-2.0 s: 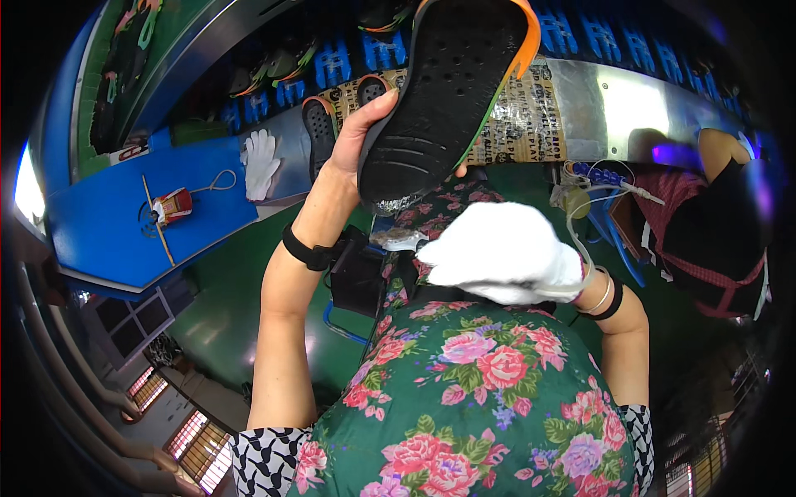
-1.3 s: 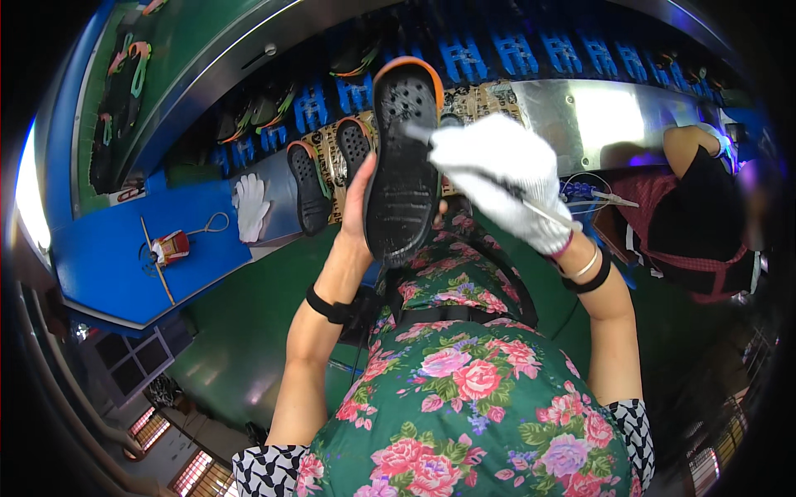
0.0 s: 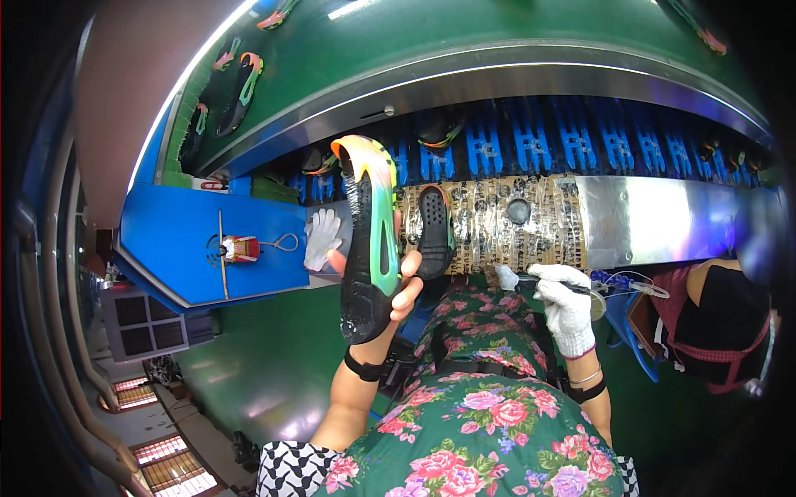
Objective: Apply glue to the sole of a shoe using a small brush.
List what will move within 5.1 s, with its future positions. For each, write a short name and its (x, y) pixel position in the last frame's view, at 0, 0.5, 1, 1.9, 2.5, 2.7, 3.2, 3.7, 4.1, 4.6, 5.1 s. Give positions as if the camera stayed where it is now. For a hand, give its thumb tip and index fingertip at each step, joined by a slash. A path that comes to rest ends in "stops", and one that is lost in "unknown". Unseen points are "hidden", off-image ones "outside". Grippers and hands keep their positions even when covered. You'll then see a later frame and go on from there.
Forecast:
small glue brush with tube: (525, 281) (514, 281) (507, 271) (528, 271) (536, 268) (533, 262) (520, 256) (500, 241) (504, 206) (467, 246) (489, 237)
black shoe sole with orange and green trim: (369, 239) (271, 91) (270, 89) (269, 78) stops
black shoe sole with orange and green trim: hidden outside hidden hidden (396, 73) (395, 116) (471, 223) (479, 249) (488, 230) (471, 230) (474, 240)
left hand: (322, 255)/(393, 213) (234, 122)/(283, 88) (281, 91)/(227, 95) (502, 3)/outside (378, 131)/(373, 137) (397, 167)/(357, 140) (470, 251)/(490, 223) (413, 228)/(489, 221) (433, 243)/(491, 228) (422, 245)/(475, 225) (445, 250)/(491, 248)
right hand: (544, 288)/(543, 274) (532, 285)/(532, 271) (523, 274)/(522, 261) (542, 279)/(544, 263) (551, 275)/(553, 261) (551, 271)/(552, 255) (535, 278)/(542, 265) (523, 270)/(524, 254) (507, 259)/(504, 242) (493, 291)/(488, 268) (496, 293)/(496, 270)

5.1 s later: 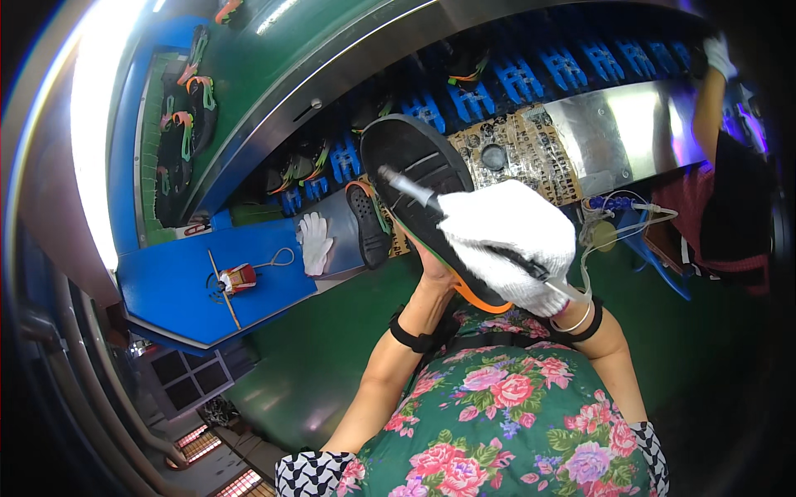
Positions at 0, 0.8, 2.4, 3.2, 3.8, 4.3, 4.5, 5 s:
small glue brush with tube: (429, 199) (433, 218) (452, 266) (470, 259) (471, 268) stops
black shoe sole with orange and green trim: (429, 205) (415, 192) (400, 196) (388, 193) (389, 189) (398, 183) (401, 180) (404, 180)
left hand: (411, 222)/(459, 206) (379, 216)/(467, 208) (369, 210)/(442, 192) (366, 212)/(426, 188) (371, 219)/(431, 181) (383, 201)/(448, 191) (380, 194)/(446, 186) (364, 206)/(446, 183)
right hand: (458, 256)/(445, 232) (458, 276)/(439, 261) (482, 288)/(473, 273) (494, 283)/(490, 273) (496, 287)/(492, 277) (497, 296)/(489, 288) (497, 300)/(487, 291) (494, 308)/(482, 301)

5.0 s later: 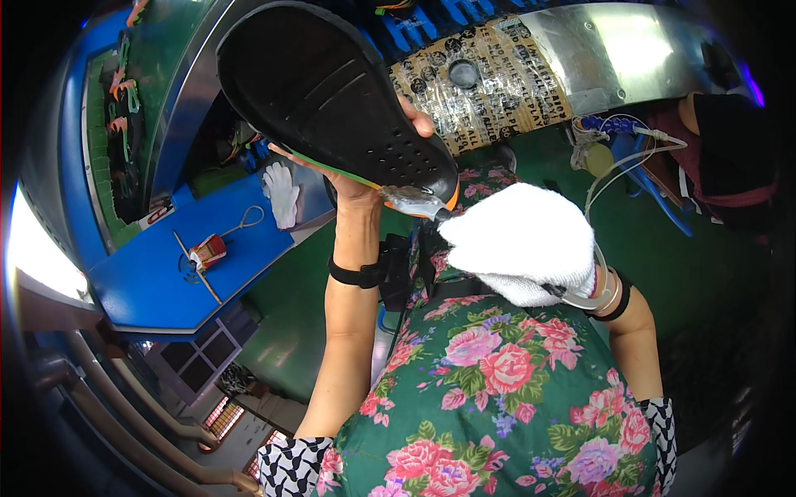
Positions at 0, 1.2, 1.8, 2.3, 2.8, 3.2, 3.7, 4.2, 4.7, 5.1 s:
small glue brush with tube: (435, 212) (422, 233) (427, 238) (448, 231) (456, 222) (457, 223) (456, 232) (453, 228) (445, 211) (432, 252)
black shoe sole with orange and green trim: (338, 109) (330, 121) (333, 124) (331, 121) (331, 119) (328, 116) (343, 111) (398, 107) (470, 118) (450, 122)
left hand: (291, 152)/(396, 105) (263, 177)/(393, 109) (316, 171)/(409, 120) (267, 178)/(395, 116) (276, 174)/(393, 116) (274, 152)/(394, 109) (309, 155)/(416, 112) (303, 108)/(438, 76) (374, 76)/(472, 96) (385, 71)/(461, 107)
right hand: (473, 259)/(454, 256) (465, 285)/(435, 274) (466, 295)/(443, 281) (491, 287)/(462, 274) (489, 270)/(467, 265) (485, 270)/(470, 267) (490, 249)/(483, 240) (496, 265)/(482, 252) (479, 260)/(462, 249) (477, 270)/(461, 264)

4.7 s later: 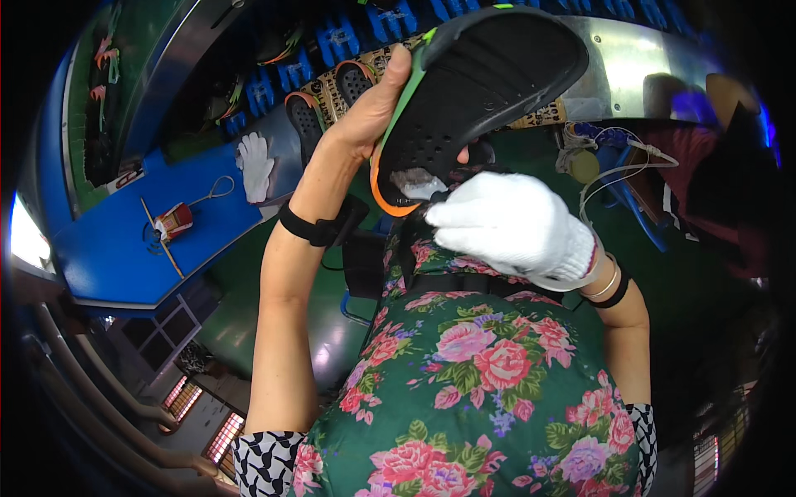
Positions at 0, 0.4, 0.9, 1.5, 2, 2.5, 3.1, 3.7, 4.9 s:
small glue brush with tube: (433, 194) (416, 236) (445, 122) (439, 108) (351, 96) (388, 76) (383, 118) (384, 166) (402, 180)
black shoe sole with orange and green trim: (470, 102) (444, 104) (414, 100) (417, 109) (408, 80) (370, 88) (337, 86) (315, 87) (428, 83)
left hand: (378, 44)/(474, 82) (388, 43)/(459, 92) (403, 109)/(438, 98) (375, 127)/(438, 110) (376, 113)/(443, 93) (335, 102)/(424, 65) (305, 96)/(389, 50) (284, 101)/(367, 48) (352, 71)/(431, 77)
right hand: (463, 249)/(448, 235) (462, 259)/(447, 251) (480, 155)/(468, 145) (476, 160)/(473, 142) (416, 170)/(376, 145) (424, 147)/(397, 125) (428, 170)/(407, 147) (425, 202)/(415, 186) (439, 240)/(413, 227)

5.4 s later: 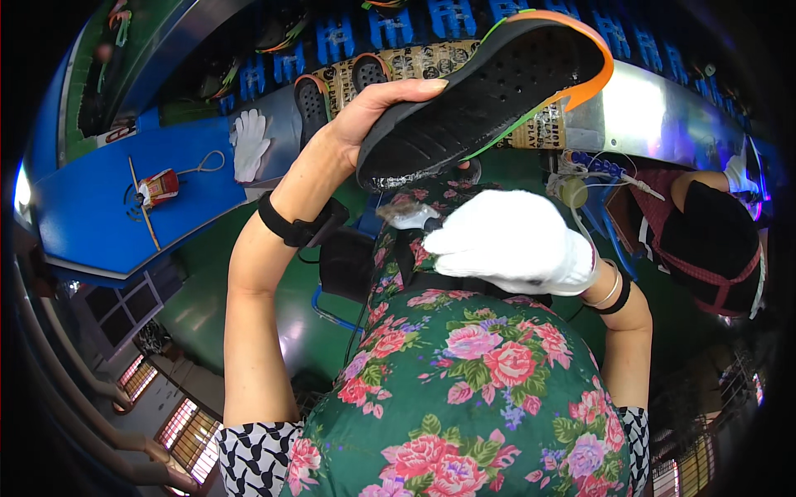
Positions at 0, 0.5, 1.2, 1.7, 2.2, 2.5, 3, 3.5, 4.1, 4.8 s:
small glue brush with tube: (425, 221) (415, 202) (412, 177) (500, 135) (486, 123) (493, 131) (500, 137) (515, 130) (517, 141) (547, 145)
black shoe sole with orange and green trim: (483, 102) (445, 68) (406, 92) (192, 46) (155, 33) (139, 28) (120, 23) stops
black shoe sole with orange and green trim: (311, 109) (311, 109) (311, 109) (311, 109) (311, 109) (317, 114) (320, 120) (287, 101) outside hidden
left hand: (426, 82)/(465, 98) (384, 45)/(454, 56) (367, 88)/(435, 85) (115, 147)/(207, 16) (170, 71)/(189, 42) (340, 143)/(296, 132) (354, 154)/(304, 142) (330, 152)/(298, 127) unknown
right hand: (465, 258)/(441, 252) (449, 225)/(440, 214) (453, 213)/(437, 201) (531, 149)/(533, 130) (510, 132)/(509, 114) (515, 140)/(513, 121) (522, 142)/(520, 125) (538, 136)/(537, 119) (533, 154)/(537, 137) (556, 159)/(561, 143)

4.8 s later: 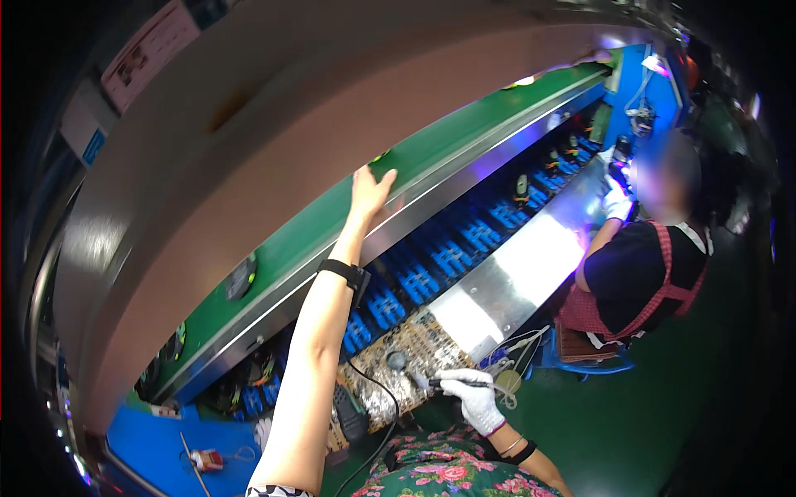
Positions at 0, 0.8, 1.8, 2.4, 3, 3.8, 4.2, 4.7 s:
small glue brush with tube: (435, 383) (449, 374) (339, 390) (312, 382) (324, 363) (340, 380) (350, 388) (356, 389)
black shoe sole with orange and green trim: (378, 158) (305, 277) (348, 391) (351, 375) (340, 372) (345, 362) (346, 363) (337, 358)
left hand: (394, 174)/(357, 148) (307, 319)/(278, 299) (309, 388)/(345, 368) (318, 401)/(364, 378) (313, 391)/(351, 366) (314, 380)/(361, 358) (317, 375)/(377, 367) (304, 372)/(371, 370)
right hand: (446, 386)/(443, 375) (458, 378)/(454, 367) (358, 405)/(355, 398) (335, 415)/(327, 407) (337, 400)/(328, 391) (364, 406)/(350, 396) (375, 403)/(364, 395) (375, 415)/(362, 405)

